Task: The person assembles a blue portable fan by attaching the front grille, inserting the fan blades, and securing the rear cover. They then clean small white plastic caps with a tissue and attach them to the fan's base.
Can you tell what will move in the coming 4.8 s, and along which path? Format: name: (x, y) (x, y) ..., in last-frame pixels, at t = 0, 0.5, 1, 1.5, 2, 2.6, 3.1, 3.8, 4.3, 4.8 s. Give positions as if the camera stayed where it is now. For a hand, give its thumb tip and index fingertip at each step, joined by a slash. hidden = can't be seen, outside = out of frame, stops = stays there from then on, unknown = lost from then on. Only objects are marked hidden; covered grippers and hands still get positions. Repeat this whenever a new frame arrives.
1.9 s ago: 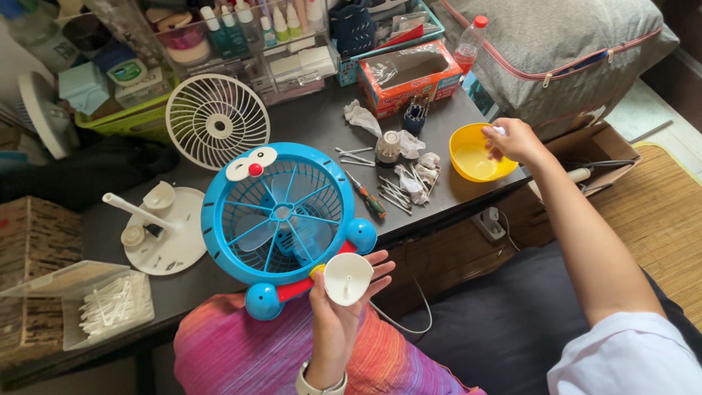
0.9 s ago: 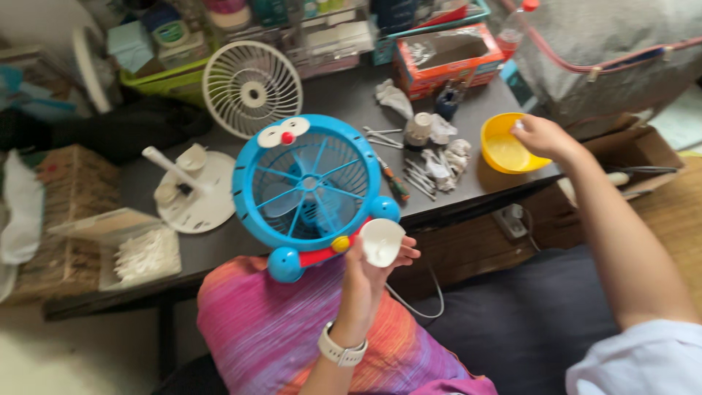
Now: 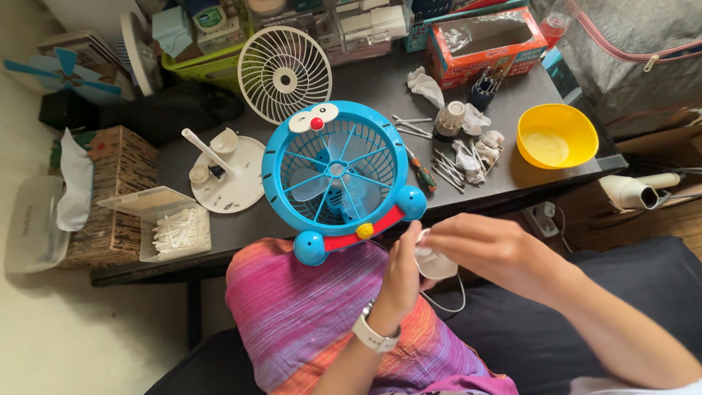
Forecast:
white plastic dome cap: (435, 261) (434, 265) (442, 259) (406, 237) (425, 284) (438, 283) (440, 248) (436, 224) (438, 232) (406, 236)
crumpled white tissue: (423, 241) (429, 243) (464, 237) (499, 231) (414, 260) hidden hidden (466, 224) (470, 223) (454, 225)
left hand: (415, 236)/(418, 221) (423, 266)/(420, 227) (458, 270)/(436, 232) (368, 217)/(418, 232) (421, 231)/(437, 268) (436, 256)/(442, 259) (454, 247)/(432, 232) (449, 246)/(434, 200) (416, 236)/(434, 199) (374, 217)/(421, 214)
right hand: (450, 263)/(428, 238) (443, 269)/(433, 248) (454, 277)/(438, 265) (507, 235)/(512, 209) (450, 280)/(424, 262) (454, 285)/(443, 260) (447, 260)/(438, 260) (473, 226)/(468, 205) (454, 238)/(456, 208) (427, 255)/(434, 234)

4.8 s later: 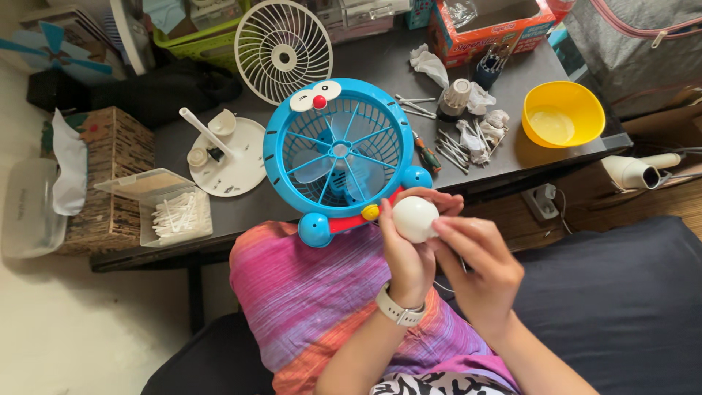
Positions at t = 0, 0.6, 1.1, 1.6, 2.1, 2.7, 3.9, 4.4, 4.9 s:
white plastic dome cap: (416, 218) (432, 225) (431, 233) (433, 236) (429, 228) (430, 218) (410, 247) (406, 236) (450, 237)
crumpled white tissue: (465, 206) (442, 207) (437, 210) (432, 212) hidden hidden hidden (436, 244) (478, 261)
left hand: (382, 199)/(431, 195) (399, 202)/(448, 203) (390, 213)/(450, 225) (403, 228)/(444, 227) (398, 199)/(439, 212) (404, 199)/(436, 185) (362, 214)/(422, 195) (366, 196)/(378, 170) (420, 225)/(439, 216)
right hand: (438, 236)/(446, 215) (442, 226)/(447, 208) (437, 239)/(444, 223) (439, 232)/(442, 217) (438, 244)/(442, 233) (432, 246)/(437, 234) (435, 255)/(440, 238) (431, 254)/(437, 238) (459, 264)/(475, 256)

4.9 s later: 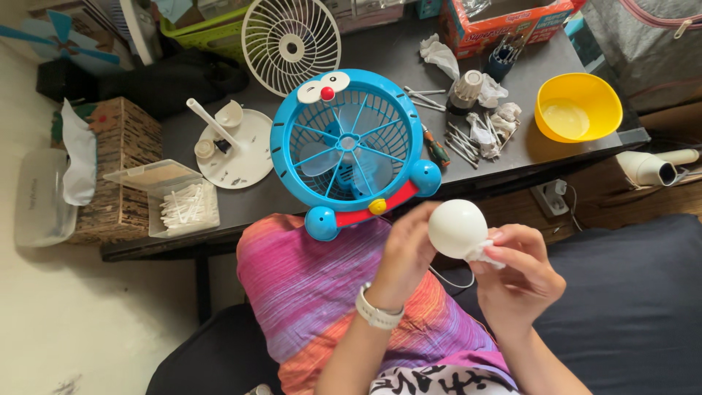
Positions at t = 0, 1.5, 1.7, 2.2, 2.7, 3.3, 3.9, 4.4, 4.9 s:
white plastic dome cap: (457, 228) (439, 232) (440, 223) (442, 215) (434, 228) (423, 212) (420, 214) (250, 205) (272, 175)
crumpled white tissue: (486, 253) hidden hidden (449, 209) hidden hidden (443, 203) (452, 220) (455, 218)
left hand: (426, 216)/(447, 207) (433, 236)/(443, 217) (441, 233)/(447, 213) (434, 237)/(444, 217) (421, 234)/(434, 213) (418, 226)/(423, 209) (412, 223)/(415, 205) (251, 210)/(249, 196) (276, 174)/(275, 168)
right hand: (466, 256)/(483, 248) (461, 235)/(469, 218) (452, 232)/(454, 221) (435, 246)/(430, 230) (437, 219)/(432, 202) (432, 236)/(434, 224) (448, 211)/(436, 198) (463, 214)/(446, 211) (469, 212)/(453, 207)

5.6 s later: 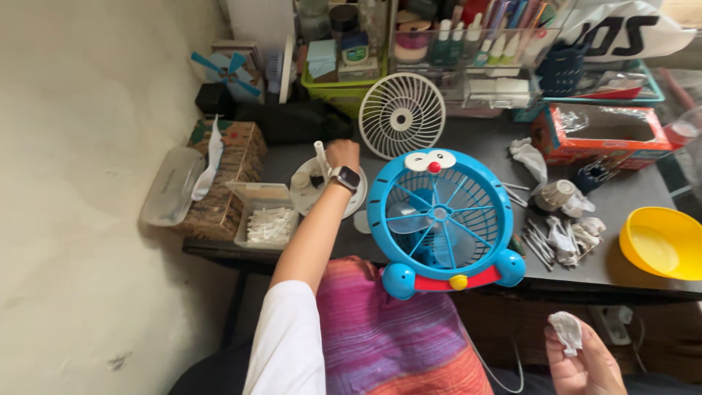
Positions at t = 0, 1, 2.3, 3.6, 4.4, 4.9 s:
white plastic dome cap: hidden (471, 254) (482, 312) (492, 351) (489, 333) (504, 354)
crumpled white tissue: (566, 331) (537, 296) (507, 313) hidden (498, 318) hidden
left hand: (348, 149)/(349, 151) (467, 259)/(463, 252) (463, 281)/(485, 295) (486, 293)/(510, 339) (484, 304)/(486, 303) outside/(500, 319)
right hand: (587, 332)/(566, 319) (563, 302)/(546, 280) (514, 332)/(522, 310) (536, 362)/(511, 343) (519, 349)/(504, 321) (498, 358)/(484, 360)

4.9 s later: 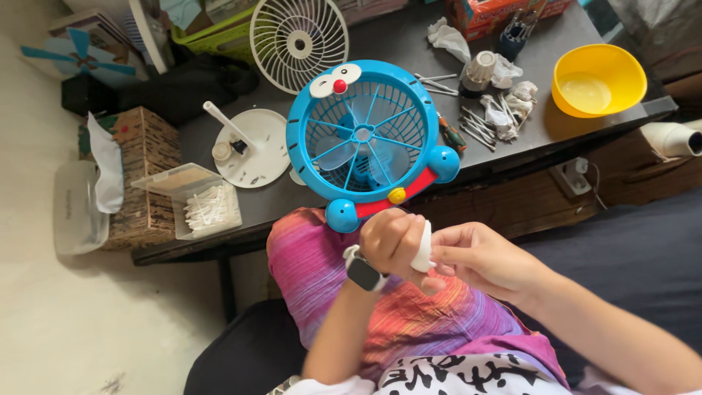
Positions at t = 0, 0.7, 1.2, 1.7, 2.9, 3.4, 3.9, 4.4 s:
white plastic dome cap: (421, 248) (428, 238) (430, 245) (443, 255) (409, 205) (426, 217) (446, 206) (438, 216)
crumpled white tissue: hidden hidden hidden (444, 263) (482, 200) (452, 211) hidden hidden
left hand: (448, 283)/(419, 217) (435, 239)/(430, 225) (414, 210)/(427, 237) (426, 205)/(450, 251) (372, 177)/(423, 194) (400, 184)/(441, 200) (440, 224)/(439, 202) (436, 225)/(432, 212)
right hand: (428, 252)/(419, 258) (433, 260)/(432, 244) (437, 269)/(429, 256) (478, 274)/(454, 255) (497, 203)/(483, 193) (444, 236)/(442, 212) (479, 194)/(460, 200) (468, 210)/(443, 211)

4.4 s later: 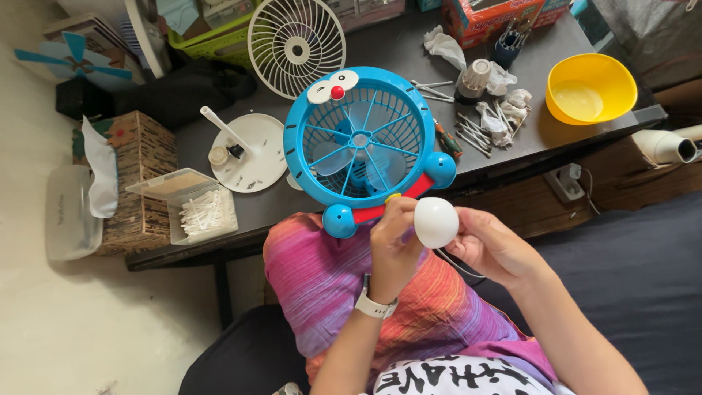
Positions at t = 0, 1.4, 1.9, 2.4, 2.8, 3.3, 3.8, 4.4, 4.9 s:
white plastic dome cap: (435, 222) (442, 235) (444, 233) (453, 236) (453, 233) (452, 227) (452, 225) (452, 216) (458, 238)
crumpled white tissue: hidden hidden (445, 203) (447, 207) (452, 203) (451, 201) (450, 200) (451, 209) (452, 216)
left hand: (434, 231)/(430, 218) (431, 252)/(437, 232) (428, 247)/(437, 224) (436, 252)/(445, 229) (440, 244)/(448, 225) (435, 241)/(447, 216) (440, 237)/(439, 233) (439, 238)/(443, 232) (447, 243)/(452, 238)
right hand: (466, 216)/(440, 217) (444, 242)/(446, 229) (454, 216)/(449, 202) (466, 217)/(457, 203) (464, 219)/(458, 206) (460, 202)/(450, 193) (461, 219)/(454, 208) (449, 233)/(447, 230) (463, 229)/(457, 218)

